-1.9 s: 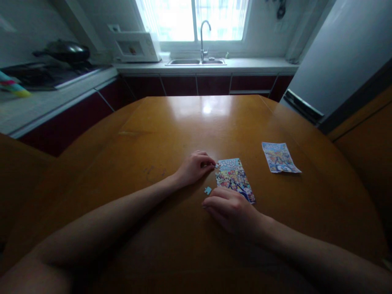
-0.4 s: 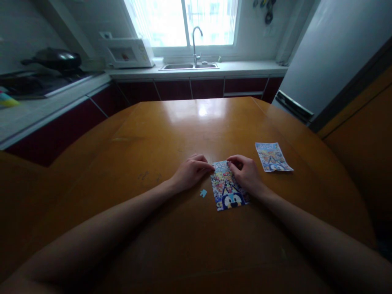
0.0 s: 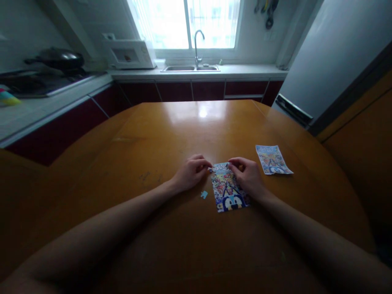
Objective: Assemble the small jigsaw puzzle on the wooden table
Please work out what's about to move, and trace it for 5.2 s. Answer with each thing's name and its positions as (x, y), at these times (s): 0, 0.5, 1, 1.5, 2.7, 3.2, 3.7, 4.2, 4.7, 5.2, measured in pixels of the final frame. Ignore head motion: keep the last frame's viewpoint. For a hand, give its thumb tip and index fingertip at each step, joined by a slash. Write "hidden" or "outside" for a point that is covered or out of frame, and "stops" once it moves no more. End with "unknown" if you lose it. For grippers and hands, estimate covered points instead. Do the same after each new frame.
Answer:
light blue puzzle piece: (204, 194) (204, 194) (204, 194) (204, 194) (204, 194) (204, 194) (204, 194) (204, 194) (203, 193) (209, 165)
left hand: (209, 167)/(213, 169) (211, 172)/(215, 173) (209, 171)/(212, 173) (212, 170)/(210, 175) (209, 173)/(213, 176) (209, 172)/(215, 174) (210, 172)/(213, 175) (206, 188)/(208, 190) (203, 195)/(205, 196) (210, 165)/(211, 165)
right hand: (229, 165)/(227, 163) (227, 165)/(226, 165) (216, 168)/(214, 169) (214, 171)/(212, 171) (224, 173)/(214, 176) (224, 171)/(213, 172) (223, 172)/(213, 174) (233, 160)/(223, 162) (232, 158)/(225, 161) (231, 157)/(225, 160)

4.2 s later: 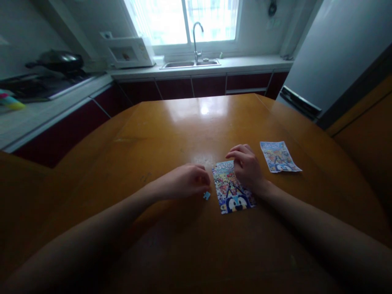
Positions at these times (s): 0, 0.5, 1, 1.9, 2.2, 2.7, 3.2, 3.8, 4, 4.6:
light blue puzzle piece: (207, 195) (205, 193) (211, 164) (213, 164) (214, 165) (215, 165) (215, 165) hidden hidden hidden
left hand: (208, 188)/(211, 190) (205, 195)/(207, 197) (212, 164)/(212, 164) (213, 164)/(215, 162) (211, 166)/(217, 167) (211, 171)/(220, 170) (210, 168)/(217, 168) (220, 185)/(226, 164) (222, 191)/(227, 167) (214, 207)/(210, 172)
right hand: (236, 159)/(225, 161) (235, 156)/(228, 160) (234, 154)/(228, 159) (232, 155)/(227, 159) (233, 155)/(227, 159) (233, 156)/(227, 159) (233, 155)/(227, 159) (241, 151)/(234, 153) (242, 151)/(235, 152) (236, 201)/(232, 175)

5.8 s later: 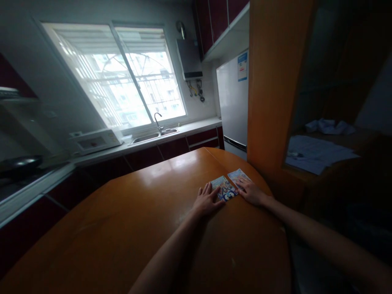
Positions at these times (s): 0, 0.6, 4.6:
left hand: (225, 202)/(219, 186) (191, 220)/(185, 205) (182, 190)/(181, 181)
right hand: (239, 190)/(235, 182) (199, 219)/(193, 207) unknown

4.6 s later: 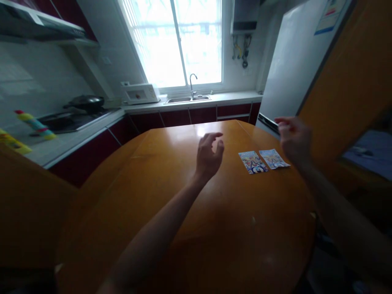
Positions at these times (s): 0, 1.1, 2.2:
small colorful jigsaw puzzle: (253, 162) (226, 166) (157, 218)
printed reference picture sheet: (274, 158) (255, 160) (168, 178)
left hand: (220, 145)/(220, 138) (244, 173)/(240, 161) (160, 197)/(156, 196)

